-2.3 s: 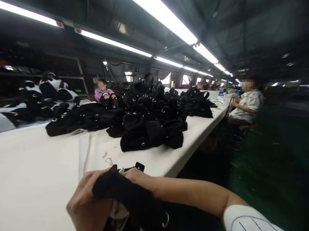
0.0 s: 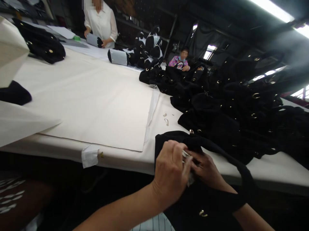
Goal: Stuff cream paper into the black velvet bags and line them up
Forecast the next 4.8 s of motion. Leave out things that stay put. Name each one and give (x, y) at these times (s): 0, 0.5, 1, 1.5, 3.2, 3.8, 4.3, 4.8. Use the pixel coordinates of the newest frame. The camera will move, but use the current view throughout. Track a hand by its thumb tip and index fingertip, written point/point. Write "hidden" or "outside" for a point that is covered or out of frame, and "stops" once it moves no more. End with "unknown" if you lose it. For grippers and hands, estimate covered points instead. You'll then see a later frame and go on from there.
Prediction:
black velvet bag with gold rings: (198, 189) (191, 183) (191, 180) (192, 179) (159, 224) outside (171, 209) (168, 219)
left hand: (188, 154)/(188, 150) (166, 148)/(168, 143) (176, 162)/(174, 167) (172, 158)/(175, 160) (142, 154)/(170, 157) (147, 194)/(156, 182) (156, 202)/(157, 182) (144, 201)/(151, 187)

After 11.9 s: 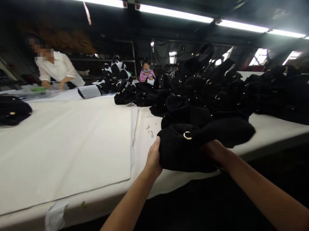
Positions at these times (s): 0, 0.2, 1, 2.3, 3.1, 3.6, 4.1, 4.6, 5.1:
black velvet bag with gold rings: (188, 149) (178, 149) (173, 151) (183, 169) (176, 169) (179, 168) (175, 165) (175, 166) (178, 164)
crumpled cream stuffing paper: hidden hidden hidden (183, 156) (179, 153) stops
left hand: (160, 137)/(165, 136) (153, 142)/(160, 141) (150, 148)/(151, 151) (169, 169)/(167, 164) (171, 153)/(169, 152) (170, 154)/(164, 156) (174, 148)/(169, 148) (175, 152)/(170, 149) (171, 147)/(167, 151)

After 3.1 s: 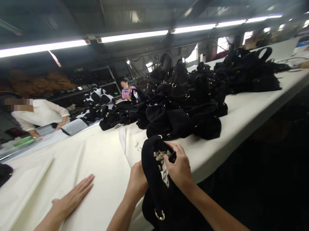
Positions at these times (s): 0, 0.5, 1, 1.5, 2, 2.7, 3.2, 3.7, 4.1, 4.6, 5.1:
black velvet bag with gold rings: (162, 186) (165, 183) (160, 182) (160, 183) (163, 180) (163, 179) (161, 179) (163, 178) (164, 180) (167, 181) (164, 182)
crumpled cream stuffing paper: (162, 166) (162, 165) (161, 165) (161, 164) (162, 165) (163, 167) (163, 172) (165, 171) (167, 175) stops
left hand: (156, 169)/(154, 168) (155, 171)/(150, 175) (154, 164)/(152, 165) (157, 167)/(154, 165) (152, 163)/(151, 169) (160, 164)/(154, 168) (162, 161)/(155, 164) (159, 163)/(155, 164) (157, 172)/(155, 173) (158, 172)/(157, 175) (158, 172)/(155, 175)
right hand: (168, 152)/(166, 141) (173, 163)/(176, 159) (162, 165)/(157, 164) (165, 163)/(164, 158) (168, 162)/(167, 165) (171, 168)/(168, 163) (169, 167)/(166, 165) (159, 152)/(170, 156) (157, 154)/(164, 145) (158, 150)/(162, 146) (167, 163)/(172, 158)

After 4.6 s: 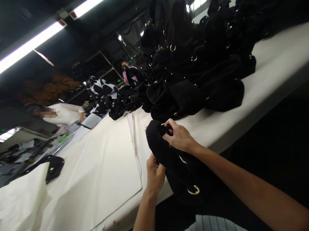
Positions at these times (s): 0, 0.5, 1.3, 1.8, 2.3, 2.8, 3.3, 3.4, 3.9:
left hand: (166, 156)/(166, 159) (165, 156)/(164, 159) (173, 148)/(168, 156) (171, 149)/(167, 154) (173, 147)/(167, 157) (169, 141)/(165, 147) (171, 142)/(169, 152) (169, 141)/(166, 151) (164, 139)/(163, 149)
right hand: (163, 134)/(167, 130) (174, 147)/(179, 141) (182, 151)/(181, 147) (180, 150)/(177, 146) (182, 149)/(180, 153) (181, 144)/(177, 146) (176, 149)/(176, 142) (178, 149)/(177, 142) (175, 155)/(174, 146)

